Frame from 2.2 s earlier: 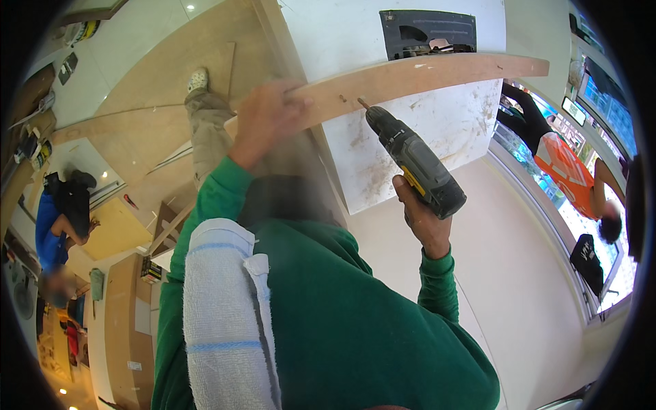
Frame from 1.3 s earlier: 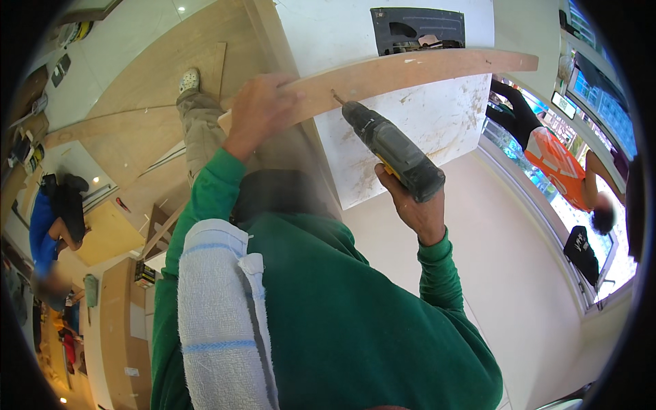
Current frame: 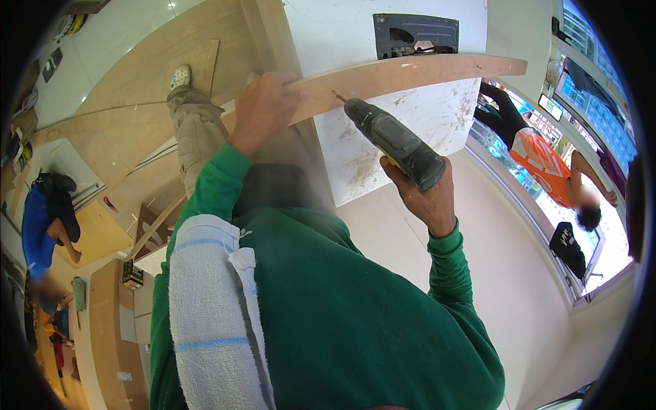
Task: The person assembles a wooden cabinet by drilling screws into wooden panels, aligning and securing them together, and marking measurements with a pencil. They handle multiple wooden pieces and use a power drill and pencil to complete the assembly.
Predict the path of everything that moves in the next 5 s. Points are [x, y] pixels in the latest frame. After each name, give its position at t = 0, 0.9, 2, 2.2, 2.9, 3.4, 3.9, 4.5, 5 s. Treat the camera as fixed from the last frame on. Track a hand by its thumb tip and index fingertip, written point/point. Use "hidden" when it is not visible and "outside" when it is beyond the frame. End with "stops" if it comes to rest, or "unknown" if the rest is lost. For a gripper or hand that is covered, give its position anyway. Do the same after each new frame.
black and yellow cordless drill: [400, 145] [399, 141] [395, 139] [394, 139] [391, 143] [387, 144] [383, 141] [377, 141] [518, 146]
left hand: [301, 93]/[293, 82] [301, 93]/[294, 83] [302, 94]/[294, 83] [301, 94]/[295, 83] [303, 98]/[297, 86] [302, 98]/[296, 88] [303, 97]/[296, 87] [302, 90]/[299, 68] [459, 89]/[472, 76]
right hand: [384, 163]/[391, 149] [386, 164]/[393, 144] [387, 164]/[392, 140] [389, 161]/[393, 140] [395, 165]/[396, 141] [393, 161]/[395, 137] [389, 158]/[392, 133] [396, 153]/[396, 134] [503, 147]/[505, 143]

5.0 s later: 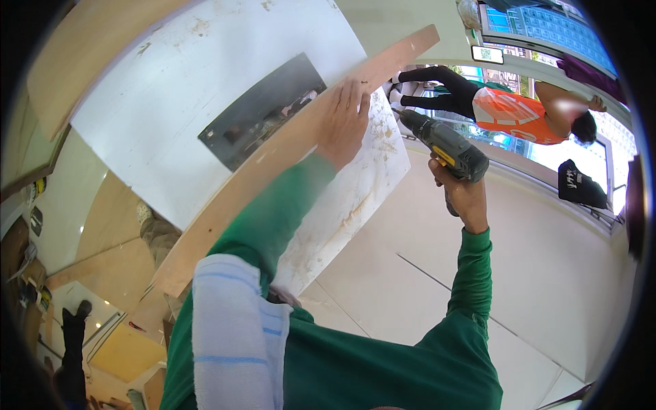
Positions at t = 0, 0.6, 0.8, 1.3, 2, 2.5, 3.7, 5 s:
black and yellow cordless drill: [449, 149] [428, 102] [425, 101] [423, 98] [419, 94] [415, 91] [407, 87] [341, 218]
left hand: [356, 121]/[363, 97] [352, 106]/[349, 82] [350, 109]/[350, 82] [348, 105]/[349, 81] [345, 105]/[351, 86] [344, 109]/[350, 86] [348, 103]/[347, 85] [60, 217]/[61, 215]
right hand: [429, 164]/[433, 154] [410, 116]/[414, 108] [409, 115]/[412, 108] [407, 113]/[409, 107] [409, 115]/[411, 104] [408, 113]/[409, 99] [400, 103]/[402, 88] [258, 260]/[284, 250]

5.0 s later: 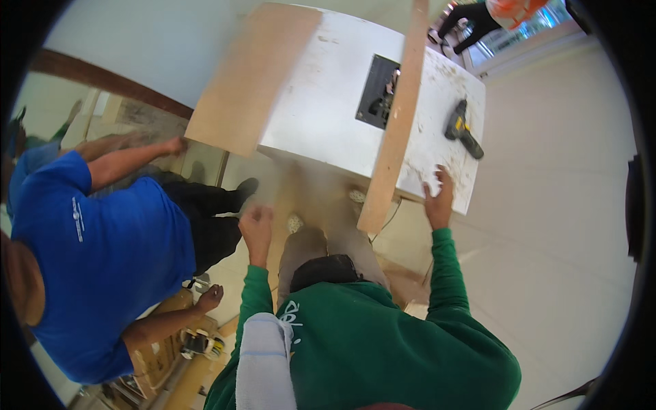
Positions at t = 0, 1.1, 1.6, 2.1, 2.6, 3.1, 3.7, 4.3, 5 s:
black and yellow cordless drill: [459, 127] [452, 129] [450, 239] [408, 317] [411, 322] stops
wide plywood panel: [252, 78] [246, 79] [263, 62] [262, 65] [262, 65] [260, 64] [264, 64] [419, 157] [458, 179]
wide plywood panel: hidden hidden hidden hidden [261, 67] hidden hidden [440, 73] [455, 128]
left hand: [267, 204]/[266, 205] [211, 81]/[213, 90] [261, 84]/[257, 79] [215, 94]/[209, 77] [170, 134]/[154, 131] [212, 73]/[204, 76] [225, 60]/[227, 72] [399, 136]/[403, 131] [444, 170]/[438, 148]
right hand: [426, 186]/[439, 167] [451, 155]/[463, 140] [428, 231]/[432, 247] [398, 306]/[396, 320] [402, 315]/[400, 328] [376, 235]/[386, 227] [269, 82]/[289, 94] [451, 178]/[454, 184] [489, 195]/[487, 197]

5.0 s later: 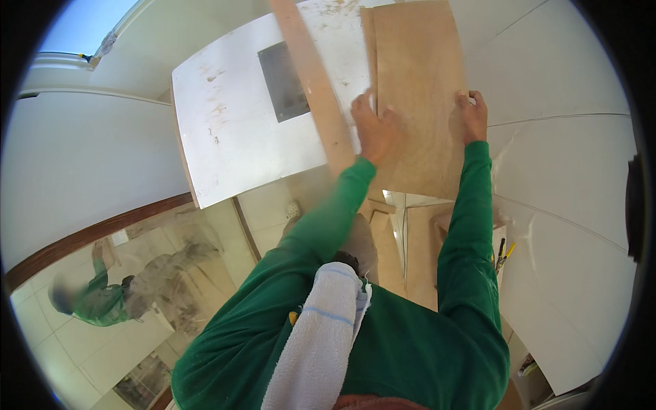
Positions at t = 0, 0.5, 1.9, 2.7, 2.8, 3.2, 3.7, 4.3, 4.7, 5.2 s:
wide plywood panel: [420, 98] [279, 160] [257, 171] [256, 162] [254, 158] [251, 155] [246, 158] [253, 160] [248, 161] [244, 163]
wide plywood panel: [369, 56] [402, 124] stops
left hand: [389, 105]/[368, 88] [247, 113]/[248, 120] [249, 138]/[246, 122] [245, 125]/[245, 112] [245, 124]/[246, 112] [247, 122]/[247, 110] [247, 121]/[244, 112] [242, 126]/[238, 118] [246, 172]/[240, 147] [246, 197]/[235, 166]
right hand: [458, 93]/[460, 95] [285, 207]/[289, 197] [271, 189]/[269, 197] [260, 197]/[255, 181] [261, 196]/[255, 180] [262, 193]/[256, 176] stops

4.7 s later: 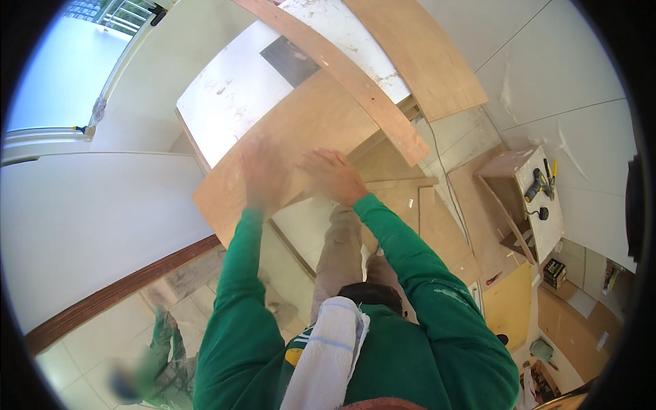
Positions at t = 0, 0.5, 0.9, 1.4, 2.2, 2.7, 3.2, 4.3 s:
wide plywood panel: [289, 147] [285, 151] [280, 154] [287, 152] [288, 149] [285, 146] [281, 143] [274, 134]
left hand: [288, 167]/[274, 141] [294, 198]/[274, 163] stops

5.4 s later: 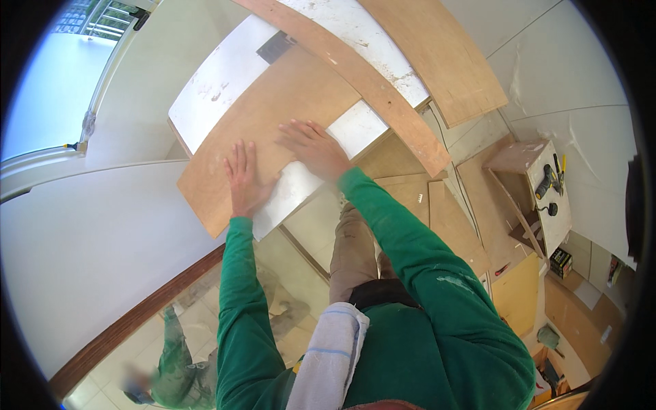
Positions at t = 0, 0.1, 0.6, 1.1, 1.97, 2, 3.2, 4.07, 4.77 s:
wide plywood panel: [266, 129] [265, 128] [259, 120] [252, 113] [245, 108] [245, 108] [231, 95] [221, 102] [232, 149]

